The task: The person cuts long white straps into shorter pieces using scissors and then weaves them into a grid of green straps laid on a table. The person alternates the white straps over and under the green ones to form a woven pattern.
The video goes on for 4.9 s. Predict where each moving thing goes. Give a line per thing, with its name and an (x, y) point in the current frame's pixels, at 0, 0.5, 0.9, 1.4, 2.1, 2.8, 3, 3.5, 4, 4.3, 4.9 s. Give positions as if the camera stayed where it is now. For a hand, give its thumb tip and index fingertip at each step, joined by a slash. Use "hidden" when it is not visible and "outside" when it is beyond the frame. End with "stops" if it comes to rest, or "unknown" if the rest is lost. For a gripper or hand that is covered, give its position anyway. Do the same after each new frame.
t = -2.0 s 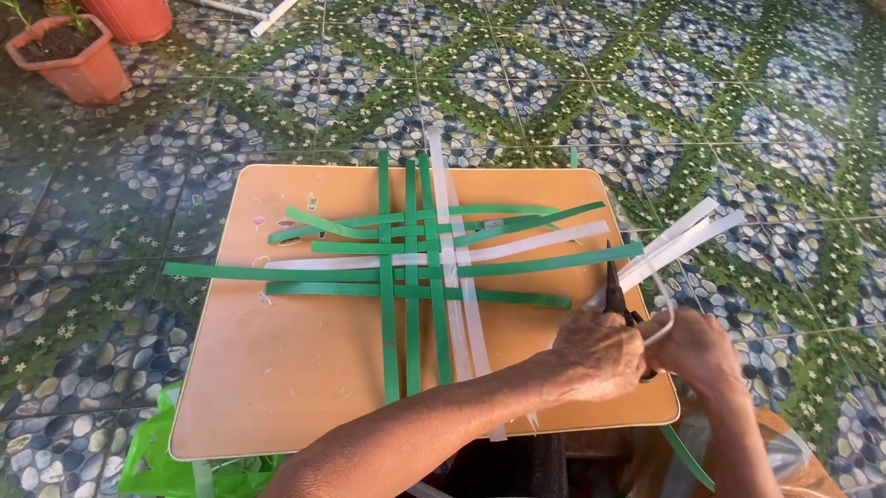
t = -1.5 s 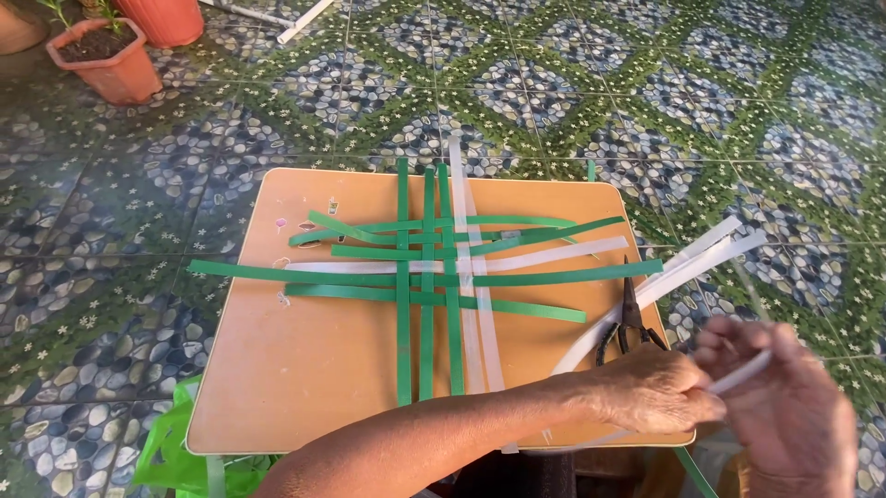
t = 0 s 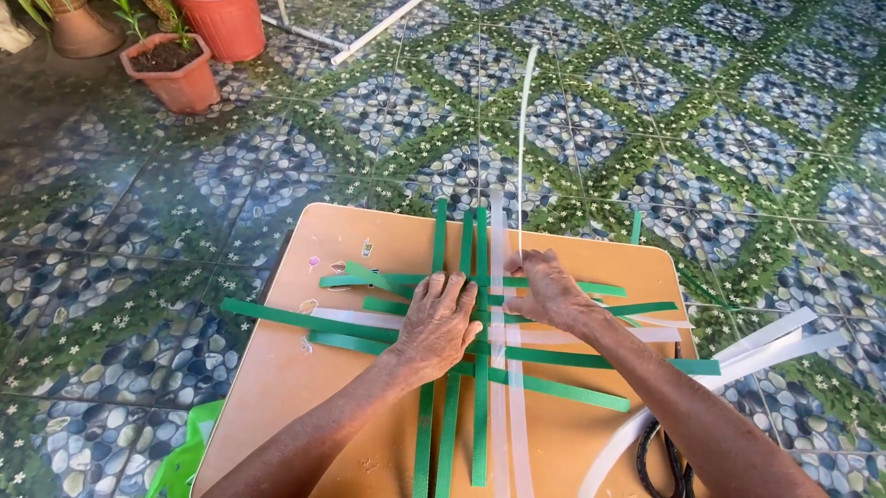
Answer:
white strap: (521, 256) (511, 273) (507, 281) (513, 271) (521, 237) (513, 199) (499, 167) (474, 154) (467, 179) (463, 179) (470, 188)
left hand: (482, 321)/(474, 285) (477, 327)/(471, 287) (475, 333)/(476, 290) (479, 333)/(476, 291) (486, 289)/(483, 285) (513, 197)/(523, 202) (501, 168)/(511, 177) (528, 148)/(534, 141) (511, 178)/(514, 172) (497, 177)/(502, 170) (483, 193)/(492, 188)
right hand: (513, 307)/(509, 270) (508, 313)/(510, 286) (508, 312)/(508, 291) (510, 292)/(510, 282) (529, 242)/(513, 234) (518, 210)/(521, 206) (558, 167)/(569, 149) (515, 246)/(518, 252) (510, 242)/(509, 235) (511, 239)/(512, 232) (512, 234)/(516, 228)

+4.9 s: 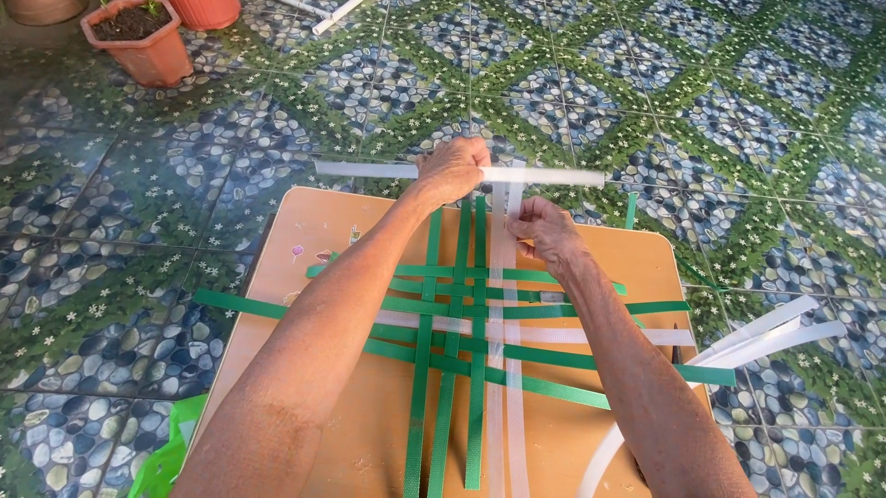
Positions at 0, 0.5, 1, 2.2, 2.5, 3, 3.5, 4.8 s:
white strap: (462, 173) (455, 166) (479, 192) (481, 204) (489, 212) (492, 217) (495, 220) (487, 221)
left hand: (477, 178)/(487, 173) (473, 166)/(484, 163) (476, 200)/(490, 192) (472, 208)/(485, 201) (483, 211)/(496, 212) (485, 214)/(496, 216) (494, 219)/(505, 220) (501, 230)/(502, 217)
right hand: (507, 223)/(512, 216) (507, 225)/(511, 217) (507, 228)/(520, 214) (512, 234)/(534, 209) (530, 226)/(531, 225) (539, 237)/(539, 230) (514, 212)/(514, 198) (504, 231)/(512, 238)

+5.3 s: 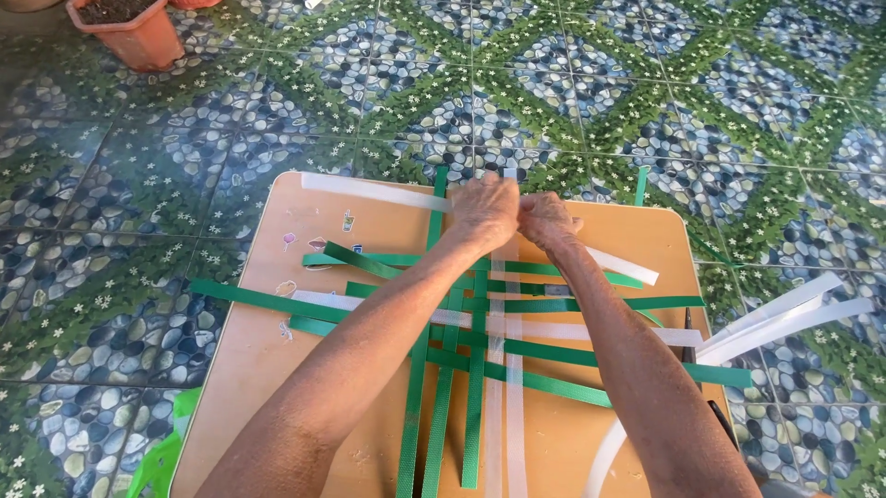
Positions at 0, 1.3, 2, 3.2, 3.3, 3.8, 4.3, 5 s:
white strap: (487, 216) (494, 204) (490, 193) (496, 193) (496, 193) (498, 193) (502, 192) (508, 190)
green strap: (478, 333) (478, 333) (478, 333) (486, 308) stops
left hand: (506, 220)/(506, 208) (500, 218)/(507, 185) (466, 189)/(463, 179) (497, 160)/(503, 141) (496, 159)/(500, 140) (482, 144)/(490, 134) (483, 164)/(490, 132) (486, 172)/(488, 153)
right hand: (511, 217)/(510, 220) (499, 215)/(496, 207) (508, 210)/(505, 202) stops

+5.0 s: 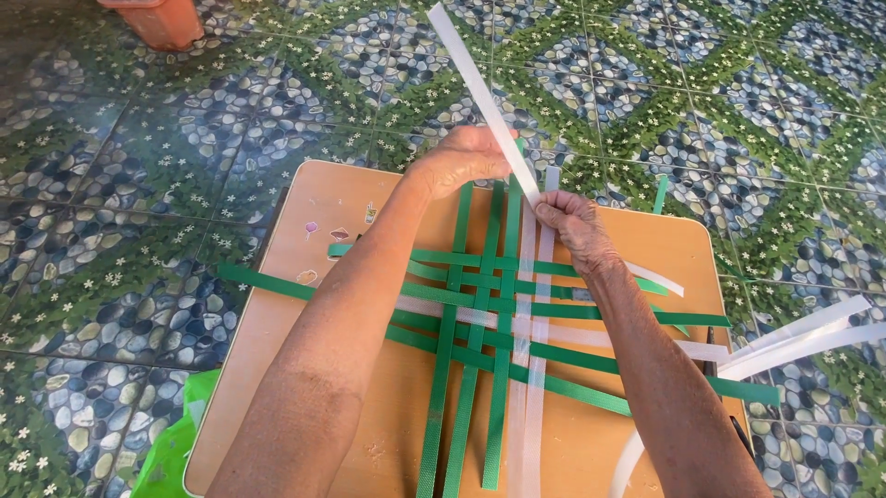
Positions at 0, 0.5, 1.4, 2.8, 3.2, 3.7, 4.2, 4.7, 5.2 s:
white strap: (532, 192) (529, 201) (533, 197) (530, 196) (527, 198) (520, 203) stops
green strap: (505, 311) (508, 325) (506, 325) (512, 319) (513, 324) stops
left hand: (514, 172)/(516, 154) (509, 167)/(500, 154) (510, 156)/(500, 153) (496, 162)/(514, 137) (483, 172)/(508, 154) (476, 186)/(498, 168) (466, 198)/(493, 188) (471, 199)/(501, 196) (470, 200)/(483, 191)
right hand: (536, 208)/(532, 204) (534, 208)/(529, 205) (536, 204)/(529, 202) (535, 202)/(528, 198) (532, 203)/(525, 199) (526, 207)/(517, 201) (525, 208)/(518, 197) (501, 227)/(517, 195) (513, 220)/(530, 189)

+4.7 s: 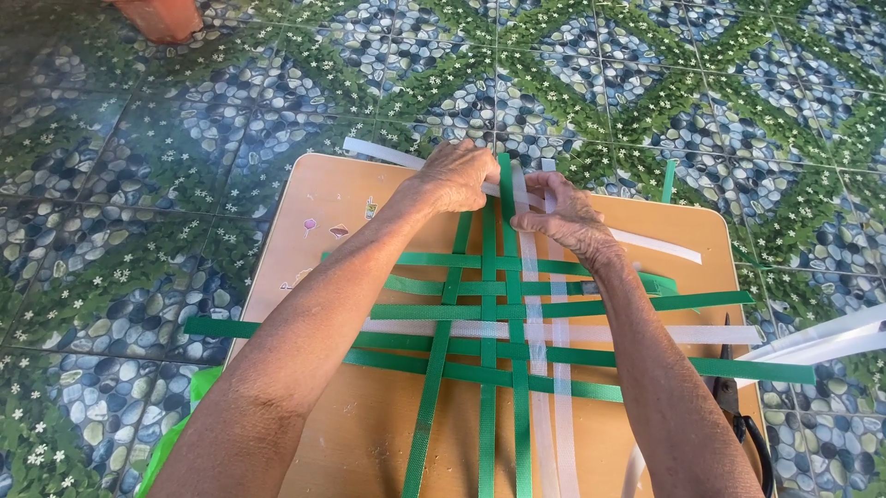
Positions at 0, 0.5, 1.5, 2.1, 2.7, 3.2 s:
green strap: (442, 336) (442, 336) (442, 336) (441, 335) (433, 331) (442, 316)
left hand: (472, 192)/(503, 188) (471, 194)/(484, 183) (464, 194)/(492, 167) (462, 188)/(454, 186) (474, 197)/(465, 186) (453, 190)/(460, 179)
right hand: (504, 221)/(520, 187) (516, 214)/(534, 181) (486, 199)/(489, 191) (480, 196)/(490, 190) (483, 190)/(491, 187) (487, 188)/(492, 187)

